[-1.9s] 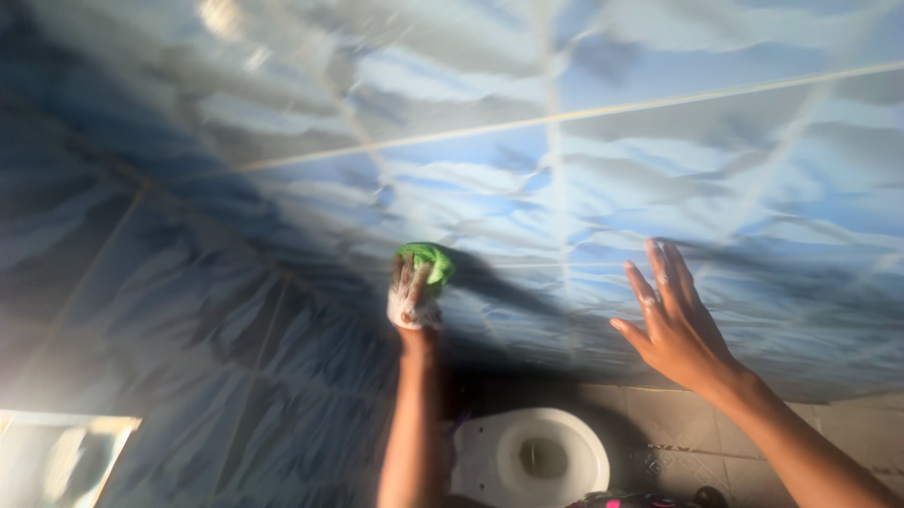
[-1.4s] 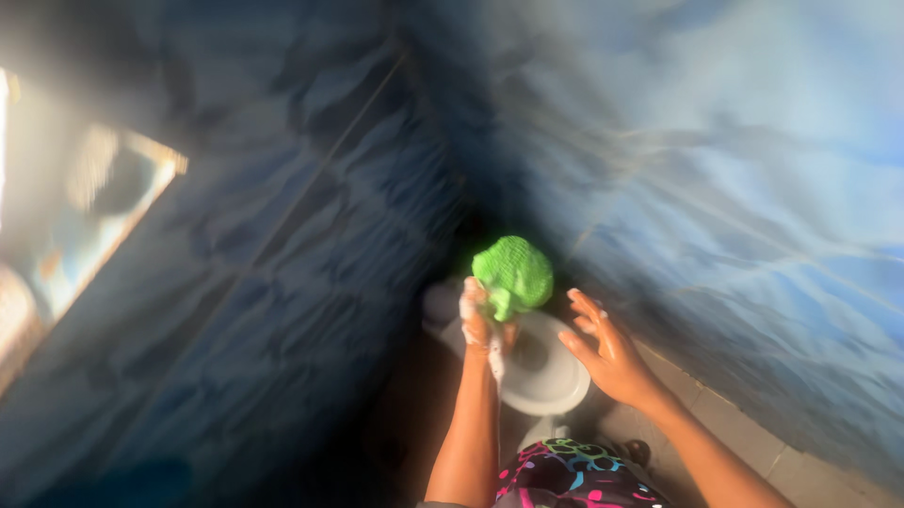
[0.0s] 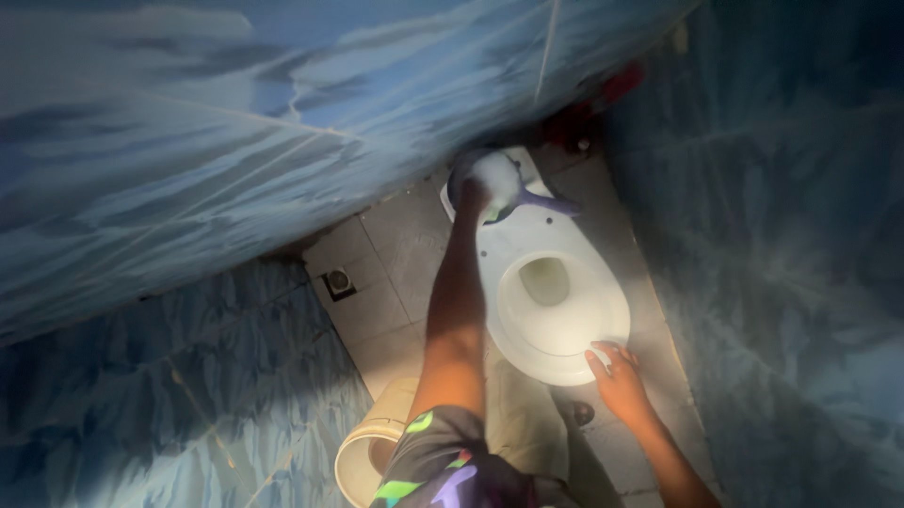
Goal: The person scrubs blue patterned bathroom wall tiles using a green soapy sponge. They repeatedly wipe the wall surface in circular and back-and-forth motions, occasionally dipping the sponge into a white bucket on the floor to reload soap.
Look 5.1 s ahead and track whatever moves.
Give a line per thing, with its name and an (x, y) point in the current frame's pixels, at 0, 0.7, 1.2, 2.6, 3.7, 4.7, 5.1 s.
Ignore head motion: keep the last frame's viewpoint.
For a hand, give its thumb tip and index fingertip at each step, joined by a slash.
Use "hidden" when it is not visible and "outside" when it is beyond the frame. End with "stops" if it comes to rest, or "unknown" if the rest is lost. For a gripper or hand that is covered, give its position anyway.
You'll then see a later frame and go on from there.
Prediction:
green mesh sponge: (497, 186) (466, 193) (441, 199) (533, 208) (350, 159) (262, 223) (205, 129)
left hand: (489, 187)/(486, 188) (500, 182)/(499, 183) (444, 201)/(444, 195) (537, 205)/(545, 168) (371, 141)/(360, 119) (265, 289)/(266, 196) (151, 170)/(152, 103)
right hand: (589, 356)/(593, 344) (586, 337)/(585, 325) (572, 319)/(570, 306) (554, 223)/(553, 190) (521, 287)/(518, 271) (225, 166)/(257, 138) (231, 38)/(246, 40)

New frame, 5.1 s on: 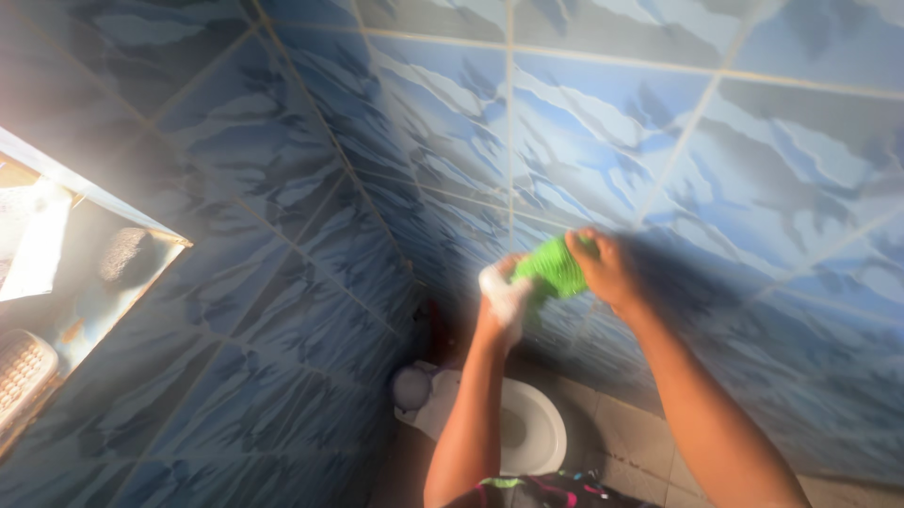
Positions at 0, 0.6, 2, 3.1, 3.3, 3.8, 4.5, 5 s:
green mesh sponge: (551, 270) (535, 265) outside hidden hidden hidden outside outside
left hand: (537, 278)/(537, 260) (507, 249)/(537, 237) outside outside outside outside outside outside
right hand: (568, 236)/(564, 244) (536, 257)/(540, 231) (746, 286)/(801, 217) (782, 280)/(892, 232) (741, 279)/(835, 225) (744, 335)/(819, 305) (798, 299)/outside (806, 286)/outside

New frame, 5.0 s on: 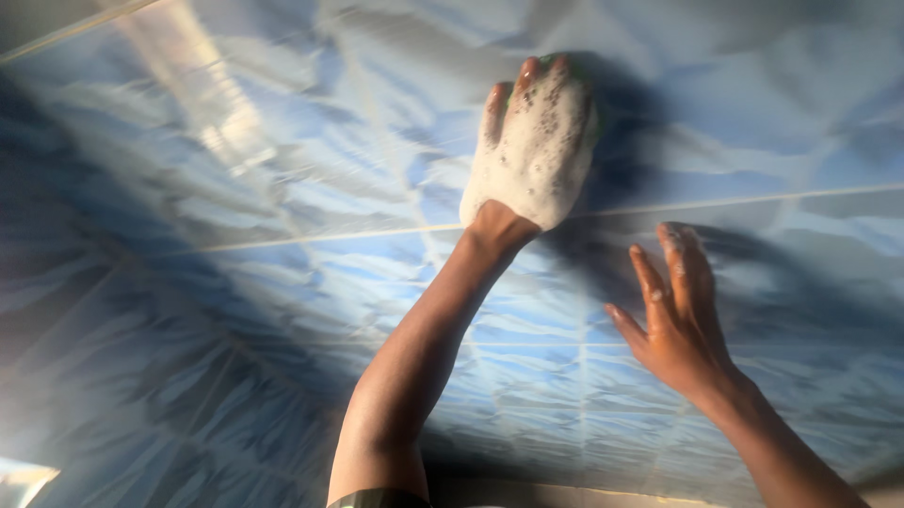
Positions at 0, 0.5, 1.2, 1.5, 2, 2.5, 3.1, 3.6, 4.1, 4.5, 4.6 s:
green mesh sponge: (554, 102) (365, 137) (236, 202) (324, 199) (514, 178) (610, 130) (874, 43) (823, 130) (606, 198) (503, 203) (471, 199)
left hand: (577, 143)/(580, 90) (382, 146)/(359, 101) (260, 205)/(208, 185) (355, 216)/(314, 185) (586, 217)/(531, 162) (673, 199)/(656, 119) (863, 138)/outside (833, 203)/outside (629, 254)/(652, 198) (529, 224)/(537, 199) (492, 213)/(499, 190)
right hand: (608, 309)/(635, 249) (611, 326)/(633, 265) (589, 332)/(599, 267) (574, 316)/(583, 256) (606, 297)/(628, 234) (623, 289)/(660, 245) (680, 325)/(733, 276) (700, 285)/(757, 247) (656, 280)/(694, 227) (614, 284)/(639, 229) (605, 287)/(627, 231)

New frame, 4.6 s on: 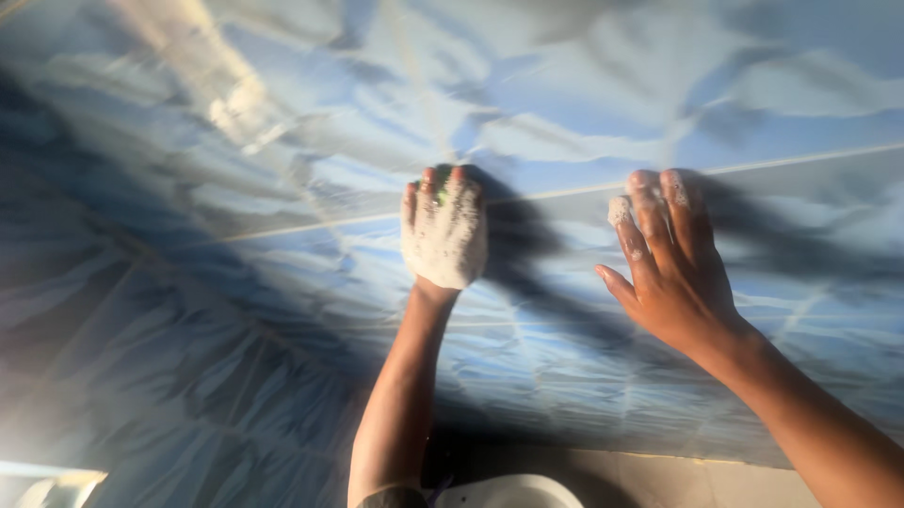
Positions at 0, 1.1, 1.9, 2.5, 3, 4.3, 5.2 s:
green mesh sponge: (448, 189) (320, 234) (534, 215) (690, 170) (867, 104) (567, 236) (350, 261)
left hand: (472, 201)/(475, 178) (357, 244)/(307, 217) (621, 238)/(564, 200) (730, 229)/(735, 157) (860, 169)/outside (583, 276)/(598, 245) (352, 259)/(336, 254)
right hand: (596, 269)/(615, 210) (582, 278)/(592, 222) (631, 289)/(658, 230) (691, 287)/(724, 239) (700, 322)/(772, 285) (626, 305)/(645, 252) (578, 321)/(576, 262)

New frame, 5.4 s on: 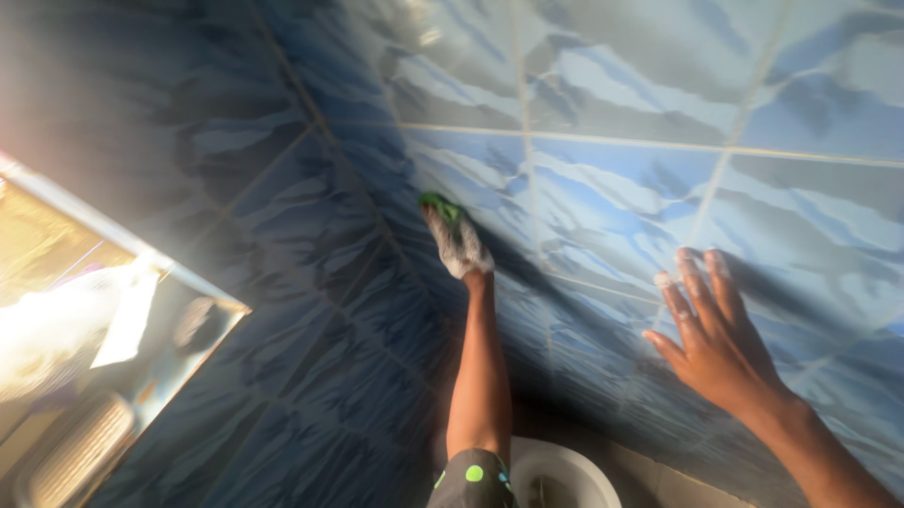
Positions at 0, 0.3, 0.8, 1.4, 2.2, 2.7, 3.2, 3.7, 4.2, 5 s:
green mesh sponge: (442, 212) (497, 235) (656, 288) (838, 316) (903, 328) (737, 312) (574, 298) (477, 261) (395, 175) outside
left hand: (440, 221)/(424, 205) (537, 261)/(490, 227) (711, 322)/(671, 279) (873, 375)/(900, 323) outside (729, 350)/(770, 338) (571, 312)/(583, 300) (487, 281)/(482, 262) (428, 189)/(390, 159) (381, 9)/outside
right hand: (645, 336)/(664, 279) (631, 344)/(651, 283) (670, 360)/(708, 304) (754, 374)/(825, 346) (783, 414)/(854, 394) (740, 373)/(770, 354) (671, 349)/(690, 322) (638, 343)/(652, 311) (595, 309)/(603, 263) (547, 268)/(556, 218)

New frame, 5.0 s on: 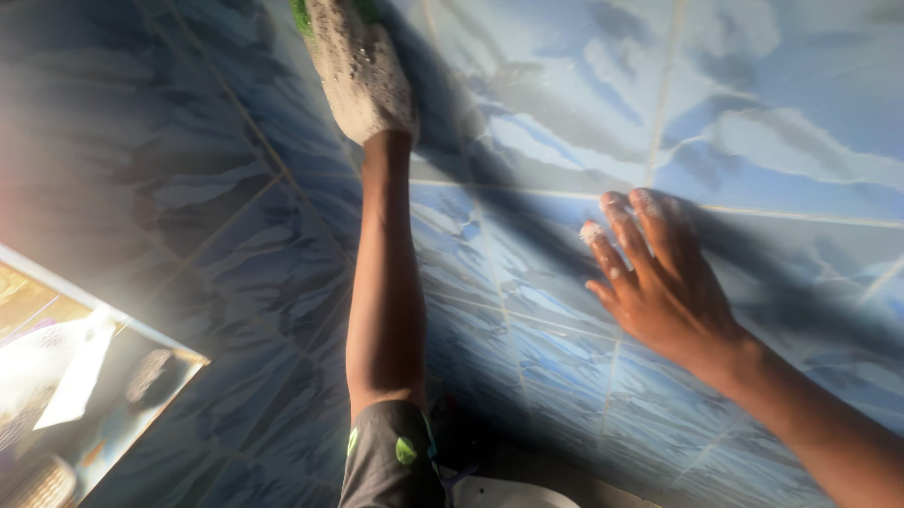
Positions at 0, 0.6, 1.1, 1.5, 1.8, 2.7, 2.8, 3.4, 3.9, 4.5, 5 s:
green mesh sponge: (333, 17) (501, 23) (638, 37) outside outside outside (828, 15) (540, 72) (324, 105) (451, 137) (653, 118)
left hand: (395, 46)/(361, 17) (573, 39)/outside (780, 5)/outside outside outside outside (824, 90)/outside (530, 146)/(558, 81) (337, 120)/(304, 93) (516, 149)/(440, 117) (767, 178)/(695, 92)
right hand: (588, 287)/(593, 230) (600, 280)/(620, 211) (643, 276)/(678, 213) (652, 296)/(697, 232) (675, 337)/(734, 276) (681, 308)/(736, 244) (688, 305)/(737, 240) (664, 304)/(704, 239) (673, 312)/(712, 249) (637, 298)/(663, 242) (724, 303)/(782, 247)

